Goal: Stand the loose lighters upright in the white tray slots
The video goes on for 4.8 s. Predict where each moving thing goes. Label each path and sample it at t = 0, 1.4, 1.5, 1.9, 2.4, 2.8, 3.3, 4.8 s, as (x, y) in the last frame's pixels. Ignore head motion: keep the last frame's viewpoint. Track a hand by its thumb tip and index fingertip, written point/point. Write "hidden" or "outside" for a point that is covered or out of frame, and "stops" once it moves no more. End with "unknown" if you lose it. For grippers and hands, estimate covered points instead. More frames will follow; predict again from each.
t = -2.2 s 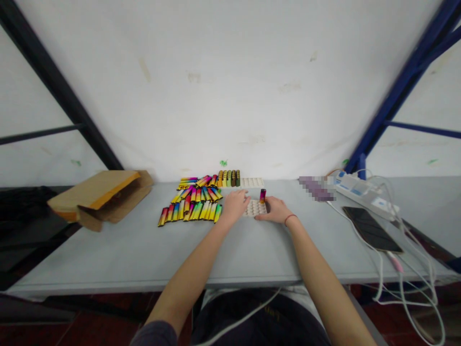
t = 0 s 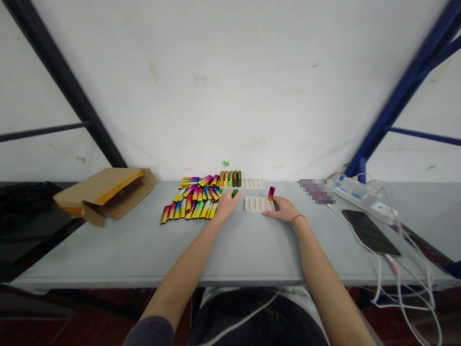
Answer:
green and gold lighter: (234, 194) (235, 193) (236, 192) (245, 192) (259, 197) (262, 199) stops
left hand: (238, 193)/(237, 199) (241, 194)/(237, 190) (241, 193)/(240, 191) (248, 193)/(250, 188) (260, 201)/(263, 195) (261, 199)/(264, 193) (226, 194)/(222, 189) (229, 188)/(228, 184)

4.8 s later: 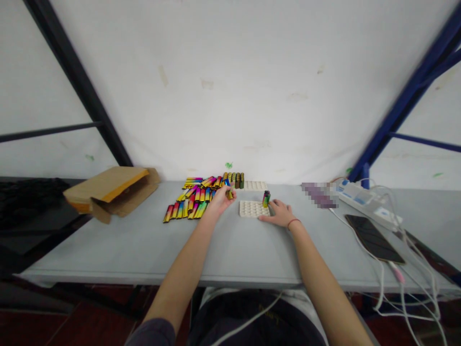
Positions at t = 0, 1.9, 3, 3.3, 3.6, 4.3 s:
blue and gold lighter: (229, 190) hidden (262, 202) (263, 202) (266, 202) (268, 200)

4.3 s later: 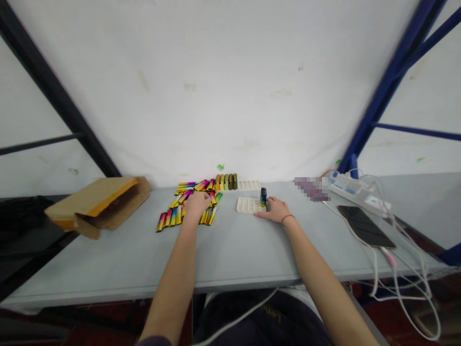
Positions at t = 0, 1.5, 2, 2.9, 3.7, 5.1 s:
silver and gold lighter: (206, 197) (229, 200) (225, 198) (224, 198) (223, 199) (258, 202)
left hand: (210, 200)/(210, 203) (225, 184)/(232, 197) (222, 191)/(225, 201) (219, 188)/(224, 200) (220, 188)/(226, 198) (260, 205)/(262, 200)

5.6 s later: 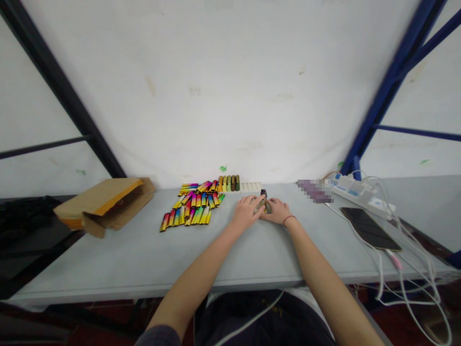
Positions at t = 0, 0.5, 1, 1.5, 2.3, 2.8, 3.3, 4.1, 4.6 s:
green and gold lighter: (220, 199) (220, 199) (220, 199) (218, 192) (225, 199) (230, 200) (230, 201) (233, 200) (257, 196)
left hand: (263, 208)/(264, 196) (224, 196)/(225, 193) (226, 200)/(223, 197) (224, 189)/(220, 189) (218, 184)/(226, 199) (226, 190)/(229, 203) (225, 190)/(231, 203) (231, 190)/(235, 198) (260, 198)/(262, 194)

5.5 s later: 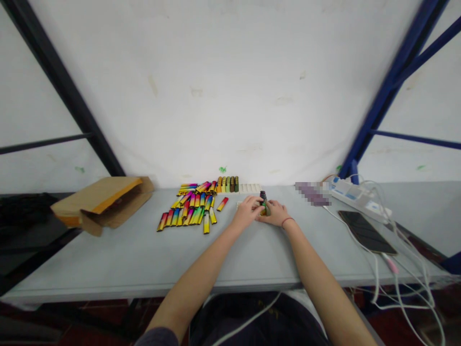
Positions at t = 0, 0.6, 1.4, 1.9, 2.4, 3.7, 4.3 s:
red and gold lighter: (223, 204) (223, 204) (230, 195) (230, 195) (229, 196) (235, 196) (250, 197)
left hand: (262, 208)/(264, 203) (255, 202)/(260, 194) (232, 194)/(233, 194) unknown

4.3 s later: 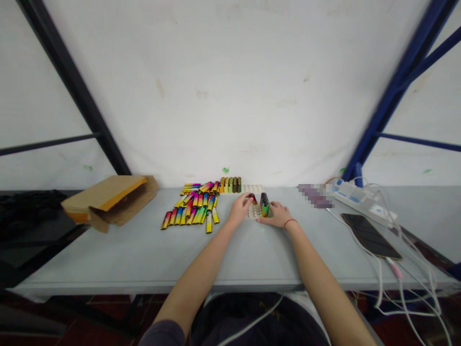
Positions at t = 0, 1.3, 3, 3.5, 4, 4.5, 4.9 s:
silver and gold lighter: (215, 216) (215, 216) (232, 196) stops
left hand: (253, 198)/(255, 195) (237, 209)/(237, 209) (230, 186)/(235, 199) (226, 190)/(230, 199) stops

